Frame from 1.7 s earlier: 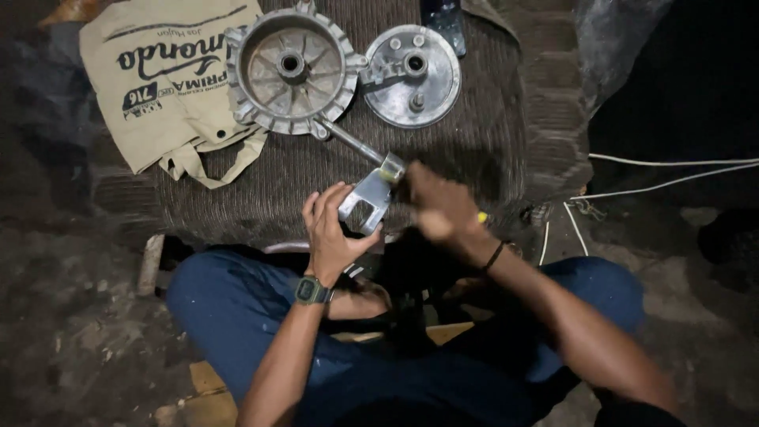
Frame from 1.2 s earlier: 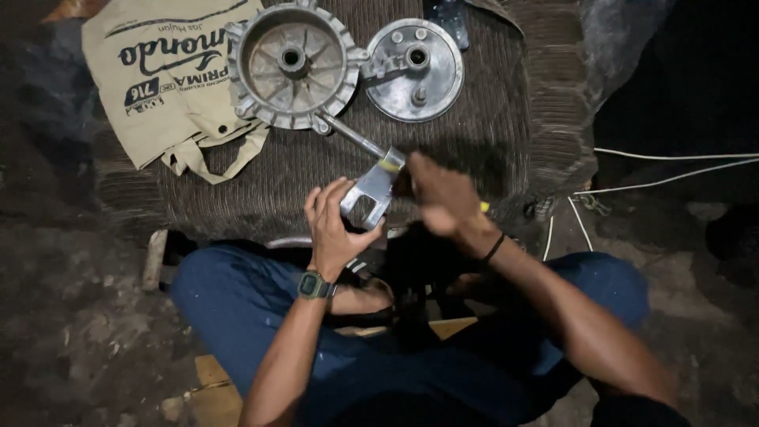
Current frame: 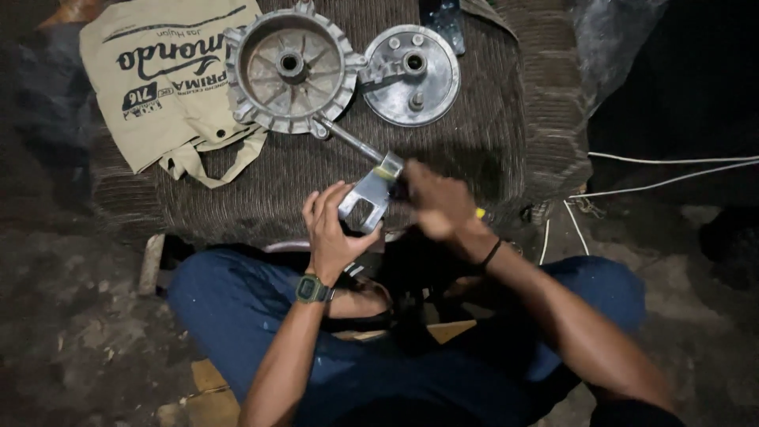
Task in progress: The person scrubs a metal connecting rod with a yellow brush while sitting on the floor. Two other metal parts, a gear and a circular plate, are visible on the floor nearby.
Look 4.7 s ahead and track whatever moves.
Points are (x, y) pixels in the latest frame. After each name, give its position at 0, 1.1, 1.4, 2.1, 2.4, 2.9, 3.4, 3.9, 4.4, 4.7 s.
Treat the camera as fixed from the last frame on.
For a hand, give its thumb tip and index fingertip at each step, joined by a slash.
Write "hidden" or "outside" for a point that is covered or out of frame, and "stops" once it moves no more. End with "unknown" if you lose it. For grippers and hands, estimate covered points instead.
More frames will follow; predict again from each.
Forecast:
yellow brush: (431, 193) (425, 199) (428, 198) (428, 197) (424, 203) (434, 188) (424, 192) (434, 189) (447, 192) (440, 190)
left hand: (379, 222)/(350, 188) (379, 220)/(350, 188) (380, 221)/(350, 188) (379, 221)/(349, 188) (379, 223)/(349, 189) (378, 221)/(349, 187) (379, 221)/(349, 188) (371, 198)/(351, 154) (440, 23)/outside (440, 19)/(438, 6)
right hand: (405, 208)/(407, 178) (408, 208)/(407, 181) (407, 210)/(409, 183) (409, 202)/(409, 175) (399, 210)/(406, 188) (407, 197)/(411, 172) (397, 210)/(400, 180) (407, 202)/(409, 172) (414, 186)/(417, 177) (414, 176)/(423, 170)

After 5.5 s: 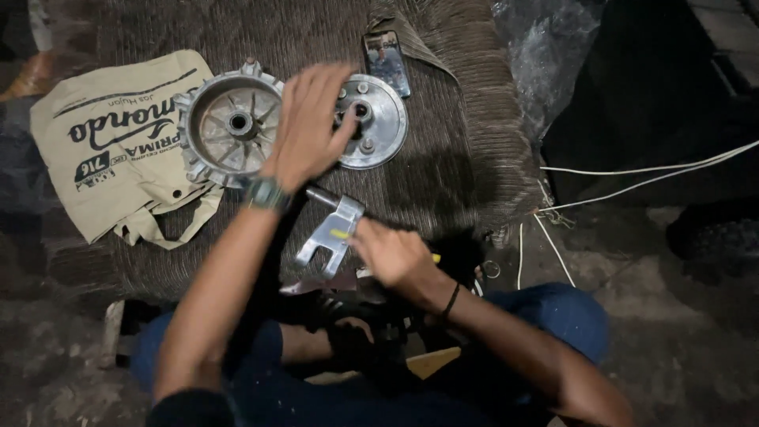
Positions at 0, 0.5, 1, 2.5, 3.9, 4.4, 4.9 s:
yellow brush: (385, 246) (383, 249) (380, 249) (378, 251) (374, 256) (380, 263) (392, 249)
left hand: (353, 112)/(353, 66) (345, 282)/(300, 235) (334, 270)/(301, 237) (344, 272)/(312, 241) stops
right hand: (354, 242)/(367, 236) (350, 244)/(362, 244) (347, 248)/(359, 247) (356, 259)/(358, 225) (345, 260)/(361, 251) (351, 259)/(360, 238) (365, 256)/(365, 222)

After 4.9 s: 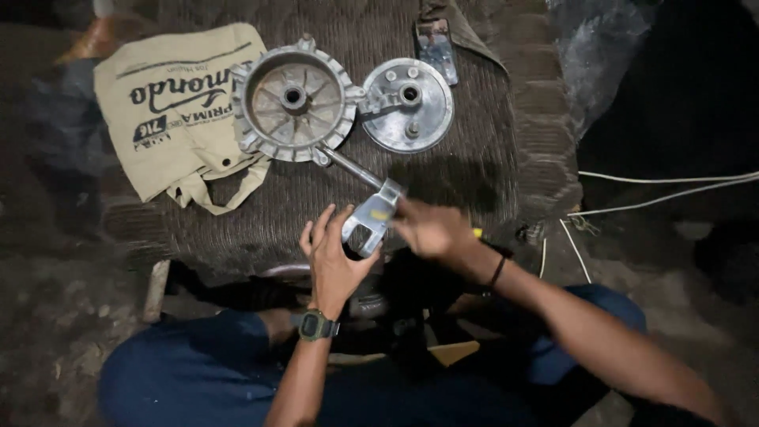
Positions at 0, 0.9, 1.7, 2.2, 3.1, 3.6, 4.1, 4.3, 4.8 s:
yellow brush: (426, 223) (432, 208) (427, 203) (427, 204) (419, 235) (403, 222) (426, 225) (432, 212) (426, 212)
left hand: (379, 245)/(351, 208) (382, 236)/(350, 205) (380, 239)/(348, 210) (381, 241)/(348, 212) (375, 271)/(357, 229) unknown
right hand: (400, 228)/(401, 196) (403, 222)/(409, 202) (402, 224)/(406, 197) (398, 226)/(401, 193) (407, 222)/(401, 208) (383, 220)/(385, 201) (401, 228)/(408, 207) (399, 215)/(407, 205) (397, 223)/(403, 201)

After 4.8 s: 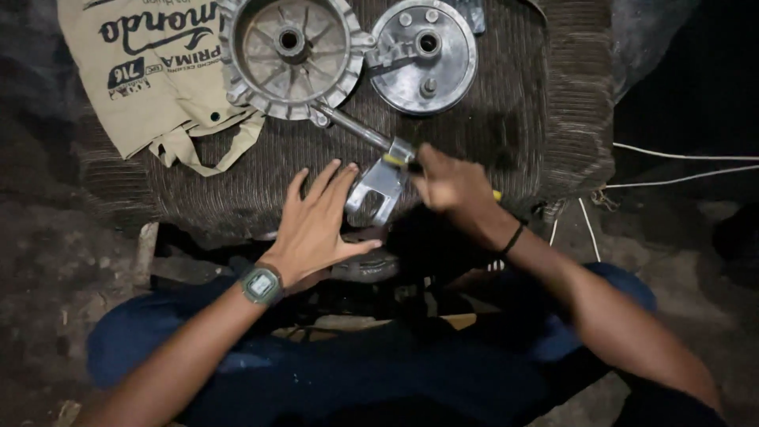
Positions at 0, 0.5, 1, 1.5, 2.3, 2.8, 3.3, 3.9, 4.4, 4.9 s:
yellow brush: (442, 177) (441, 182) (428, 206) (435, 203) (446, 185) (449, 172) (438, 186) (440, 178) (430, 194) (450, 170)
left hand: (377, 244)/(357, 171) (381, 234)/(367, 163) (379, 238)/(365, 167) (382, 235)/(365, 166) (380, 231)/(361, 166) (379, 232)/(361, 165) (379, 231)/(363, 163) (378, 229)/(362, 163) (377, 231)/(362, 164) (361, 250)/(332, 213)
right hand: (410, 188)/(417, 163) (405, 191)/(415, 174) (401, 204)/(411, 190) (405, 194)/(407, 177) (424, 196)/(429, 170) (425, 198)/(424, 165) (414, 198)/(417, 159) (417, 195)/(412, 158) (413, 206)/(409, 166) (428, 179)/(422, 161)

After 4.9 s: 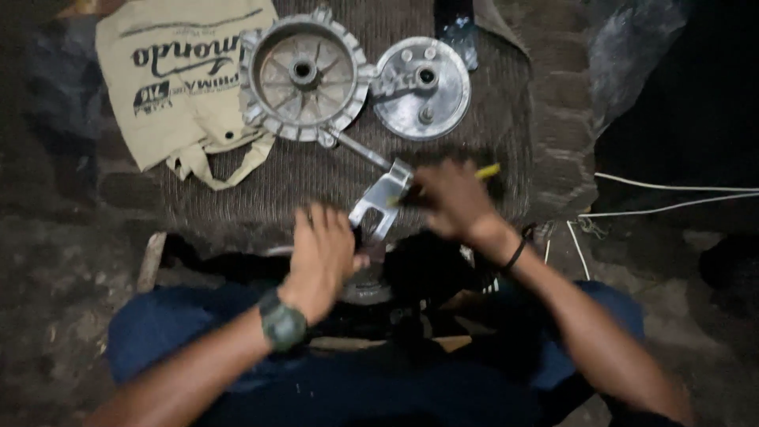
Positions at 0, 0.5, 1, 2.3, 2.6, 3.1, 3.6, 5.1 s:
yellow brush: (445, 185) (435, 194) (449, 173) (434, 202) (429, 199) (443, 180) (445, 165) (439, 205)
left hand: (361, 259)/(334, 224) (379, 394)/(375, 394) (375, 396)/(369, 393) (360, 290)/(326, 278) (363, 248)/(324, 221) (385, 254)/(343, 208) (385, 247)/(347, 207) (384, 247)/(346, 209)
right hand: (424, 193)/(418, 177) (401, 210)/(405, 188) (417, 202)/(415, 179) (412, 216)/(409, 195) (415, 222)/(410, 192) (405, 212)/(411, 186) (401, 192)/(400, 179) (411, 218)/(405, 185)

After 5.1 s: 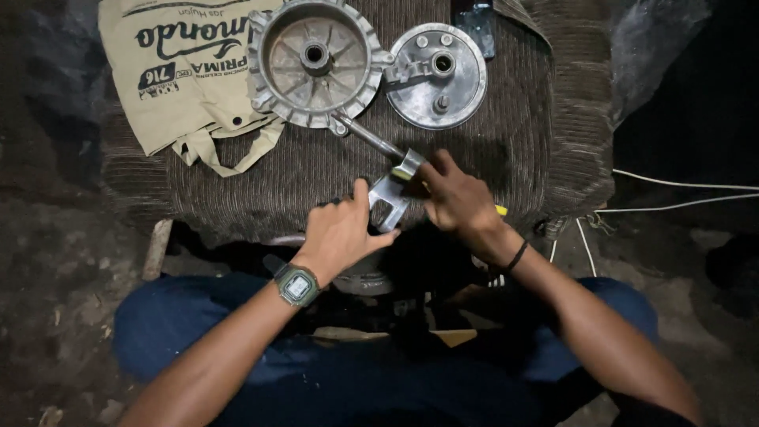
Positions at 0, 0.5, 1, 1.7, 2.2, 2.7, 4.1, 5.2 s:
yellow brush: (449, 192) (430, 213) (441, 213) (446, 197) (436, 213) (451, 167) (458, 142) (444, 183)
right hand: (422, 205)/(416, 171) (403, 216)/(399, 194) (418, 212)/(416, 190) (409, 205)/(413, 182) (404, 215)/(409, 194) (422, 198)/(418, 174) (421, 165)/(414, 156) (456, 211)/(452, 175)

